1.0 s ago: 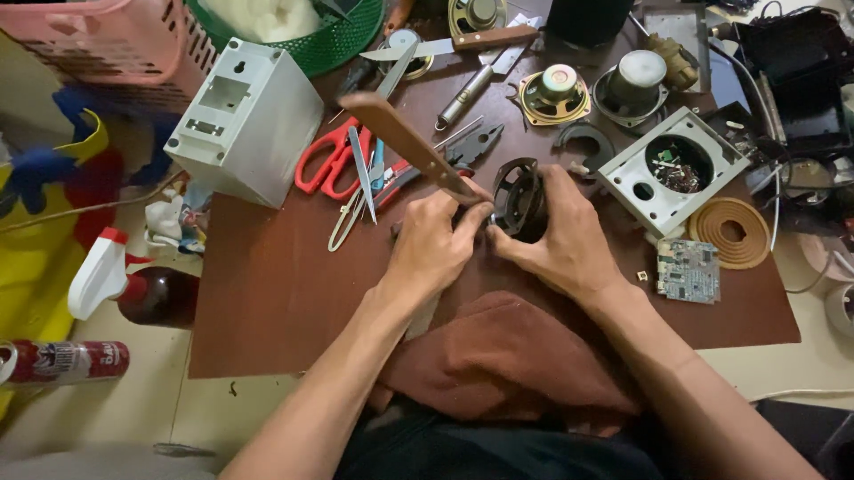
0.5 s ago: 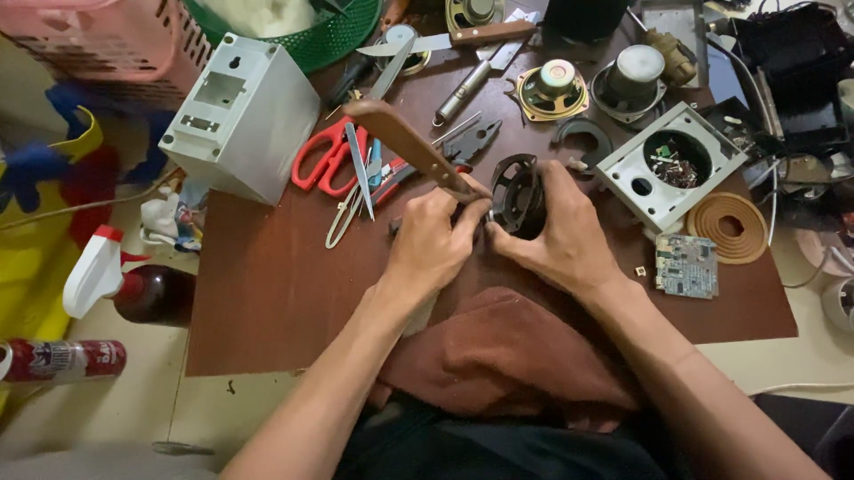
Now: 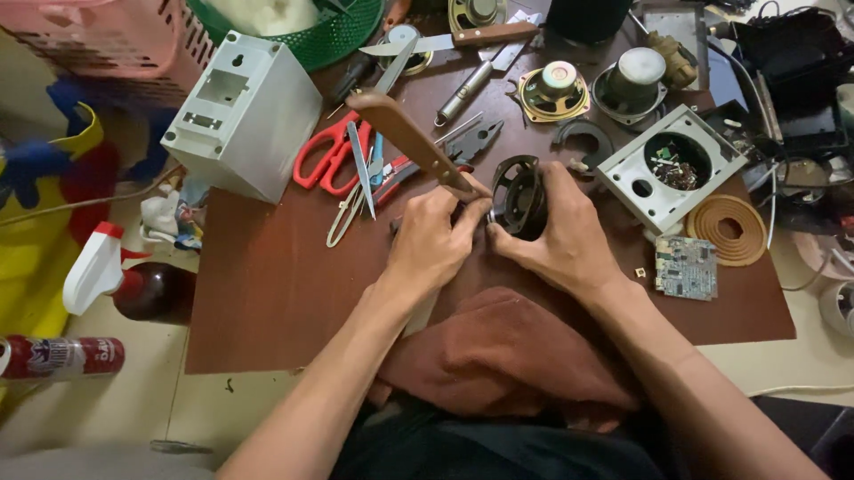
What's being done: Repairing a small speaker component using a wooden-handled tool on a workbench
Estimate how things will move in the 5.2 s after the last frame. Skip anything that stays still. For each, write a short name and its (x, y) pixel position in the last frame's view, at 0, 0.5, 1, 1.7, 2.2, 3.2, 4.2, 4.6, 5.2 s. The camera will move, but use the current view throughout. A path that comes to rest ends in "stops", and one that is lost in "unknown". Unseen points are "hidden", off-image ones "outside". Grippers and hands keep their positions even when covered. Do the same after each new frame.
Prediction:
wooden-handled knife: (420, 149) (422, 144) (426, 154) (420, 144) (414, 151) (428, 169) (422, 172) (420, 166) (421, 165)

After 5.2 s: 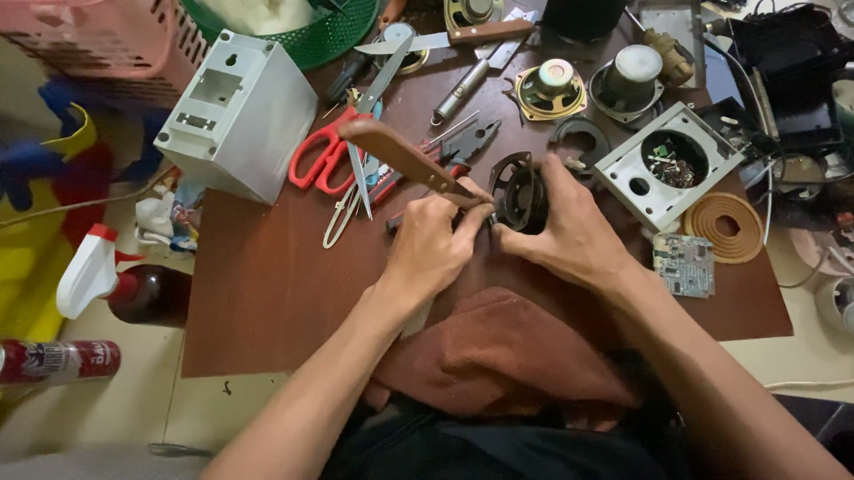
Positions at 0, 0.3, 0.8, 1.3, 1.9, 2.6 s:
wooden-handled knife: (416, 164) (416, 156) (417, 138) (410, 132) (407, 143) (412, 160)

